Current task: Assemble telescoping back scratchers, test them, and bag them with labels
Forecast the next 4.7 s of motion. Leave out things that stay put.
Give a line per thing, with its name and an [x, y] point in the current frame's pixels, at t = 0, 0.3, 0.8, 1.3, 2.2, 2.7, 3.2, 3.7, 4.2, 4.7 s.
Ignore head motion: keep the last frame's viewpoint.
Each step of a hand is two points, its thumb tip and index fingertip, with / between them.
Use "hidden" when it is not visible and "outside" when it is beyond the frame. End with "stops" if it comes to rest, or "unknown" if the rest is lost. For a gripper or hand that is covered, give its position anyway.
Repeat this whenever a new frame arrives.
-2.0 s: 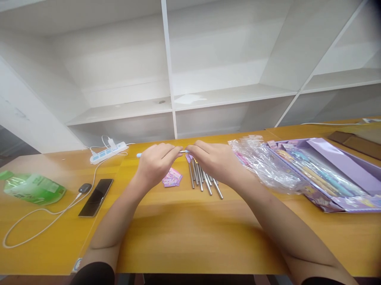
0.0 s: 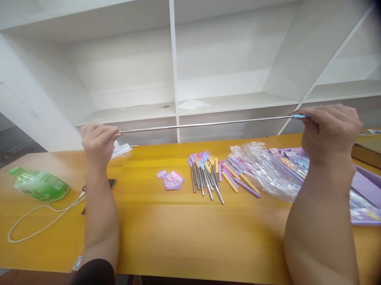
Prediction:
blue telescoping back scratcher: [199, 124] [200, 120] [196, 121] [198, 121] [186, 139] [183, 146] [181, 161] [180, 160] [179, 159] [181, 153]
left hand: [119, 134]/[119, 133] [116, 130]/[115, 129] [113, 131]/[114, 130] [114, 131]/[115, 132] [161, 143]/[164, 144] [169, 147]/[172, 149] [187, 161]/[190, 162] [184, 160]/[188, 161] [184, 160]/[186, 160] [174, 153]/[177, 154]
right hand: [295, 114]/[294, 120] [296, 115]/[293, 115] [286, 118]/[286, 116] [293, 120]/[293, 116] [229, 137]/[225, 135] [222, 144]/[218, 144] [198, 161]/[199, 166] [198, 161]/[200, 166] [201, 161]/[201, 165] [217, 149]/[209, 154]

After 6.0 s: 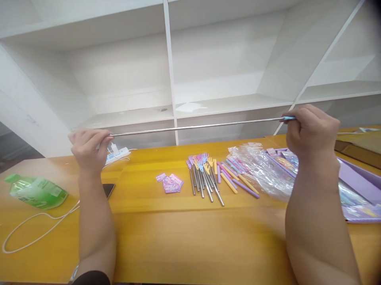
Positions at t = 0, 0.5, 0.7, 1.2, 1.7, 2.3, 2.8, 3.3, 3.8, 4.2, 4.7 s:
blue telescoping back scratcher: [190, 127] [207, 126] [204, 126] [206, 131] [198, 140] [178, 151] [170, 159] [170, 160] [168, 159] [175, 159] [180, 167]
clear plastic bag: hidden hidden hidden hidden hidden hidden hidden [240, 156] [239, 156] [236, 146] [186, 133]
left hand: [113, 136]/[112, 136] [124, 137]/[125, 138] [118, 137]/[119, 138] [130, 143]/[132, 142] [160, 149]/[163, 149] [164, 152]/[168, 154] [174, 159]/[174, 160] [174, 160]/[174, 160] [171, 159]/[176, 150] [182, 162]/[186, 165] [196, 164]/[193, 171]
right hand: [291, 120]/[284, 122] [310, 119]/[301, 119] [306, 118]/[300, 119] [297, 122]/[292, 123] [257, 130]/[254, 131] [219, 147]/[218, 151] [202, 157]/[199, 151] [236, 170]/[244, 167] [239, 160]/[247, 160] [229, 136]/[240, 145] [207, 136]/[201, 143]

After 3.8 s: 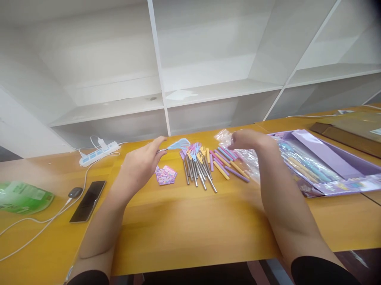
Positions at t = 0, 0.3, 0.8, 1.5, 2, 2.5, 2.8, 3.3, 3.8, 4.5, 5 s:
blue telescoping back scratcher: [157, 152] [164, 152] [171, 160] [174, 129] [165, 146] [175, 138] [176, 138] [183, 134] [182, 138] [186, 137] [182, 139]
clear plastic bag: [229, 144] [227, 134] [175, 123] [36, 96] [51, 111] [61, 125] [80, 129] [76, 139] [97, 133] [124, 136] [108, 135]
left hand: [161, 152]/[165, 142] [172, 154]/[177, 157] [186, 156]/[184, 163] [137, 129]/[140, 132] [127, 127]/[131, 130] [113, 124]/[121, 126] [123, 127]/[129, 128] [133, 132]/[132, 130] [138, 133]/[138, 132] [142, 135]/[145, 136] [149, 140]/[146, 135]
right hand: [230, 148]/[237, 147] [220, 124]/[230, 133] [197, 125]/[191, 133] [179, 143]/[184, 153] [180, 152]/[181, 157] [188, 144]/[182, 143] [190, 143]/[182, 141] [198, 139]/[190, 137] [196, 142]/[187, 140] [201, 140]/[192, 138] [198, 143]/[187, 140]

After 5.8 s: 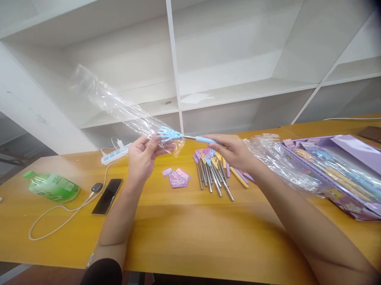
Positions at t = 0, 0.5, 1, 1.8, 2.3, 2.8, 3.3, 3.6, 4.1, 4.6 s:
blue telescoping back scratcher: [193, 138] [181, 145] [174, 140] [164, 142] [153, 141] [162, 140] [175, 143] stops
clear plastic bag: [125, 111] [126, 131] [126, 133] [150, 135] [149, 137] [158, 136] [167, 132] stops
left hand: [160, 136]/[162, 136] [181, 145]/[182, 144] [163, 135]/[171, 139] [183, 147]/[189, 154] [191, 155]/[196, 157] [185, 150]/[184, 146] [187, 151]/[193, 149] [187, 152]/[194, 148] [195, 164]/[194, 148] [195, 167]/[194, 155]
right hand: [209, 145]/[197, 139] [197, 154]/[194, 135] [203, 149]/[202, 147] [205, 153]/[197, 156] [199, 172]/[194, 152] [199, 163]/[196, 166] [193, 162]/[194, 164] [195, 161]/[197, 163] [196, 158]/[200, 161] [190, 158]/[199, 160]

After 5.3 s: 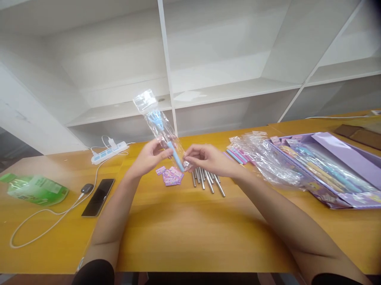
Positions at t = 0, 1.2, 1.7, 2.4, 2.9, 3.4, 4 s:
blue telescoping back scratcher: [168, 142] [172, 185] [175, 189] [173, 194] [172, 191] [171, 193] [170, 193]
clear plastic bag: [163, 131] [174, 178] [177, 183] [174, 186] [175, 186] [173, 187] [171, 187]
pink label card: hidden hidden hidden hidden hidden [178, 173] [185, 142]
left hand: [173, 150]/[175, 141] [173, 151]/[172, 147] [174, 151]/[171, 159] [173, 152]/[176, 152] [168, 149]/[173, 151] [163, 146]/[169, 146] [166, 148]/[170, 151]
right hand: [183, 161]/[185, 162] [180, 211]/[181, 213] [181, 221]/[184, 217] [178, 223]/[179, 219] [186, 211]/[183, 206] [179, 177]/[181, 174] [187, 146]/[190, 141]

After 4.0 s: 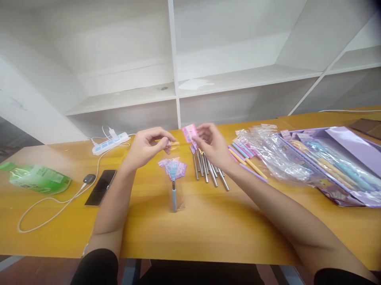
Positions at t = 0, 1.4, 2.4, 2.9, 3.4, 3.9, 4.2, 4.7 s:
blue telescoping back scratcher: [174, 187] [178, 195] [182, 185] [179, 184] [181, 179] [181, 181] [183, 185] [183, 185]
clear plastic bag: [176, 180] [179, 188] [183, 179] [181, 178] [182, 173] [183, 175] [184, 179] [185, 179]
pink label card: [190, 133] [177, 163] [184, 152] [184, 152] [183, 148] [185, 149] [188, 152] [185, 152]
left hand: [170, 139]/[174, 142] [178, 148]/[181, 145] [184, 164]/[187, 152] [184, 159]/[183, 151] [184, 158]/[182, 150] [185, 159]/[186, 150] [185, 162]/[189, 151] [188, 161]/[189, 146]
right hand: [192, 138]/[195, 132] [194, 160]/[183, 160] [191, 148]/[182, 146] [196, 150]/[184, 153] [191, 149]/[187, 139] [189, 155]/[183, 137] [186, 158]/[183, 145] [191, 156]/[184, 155]

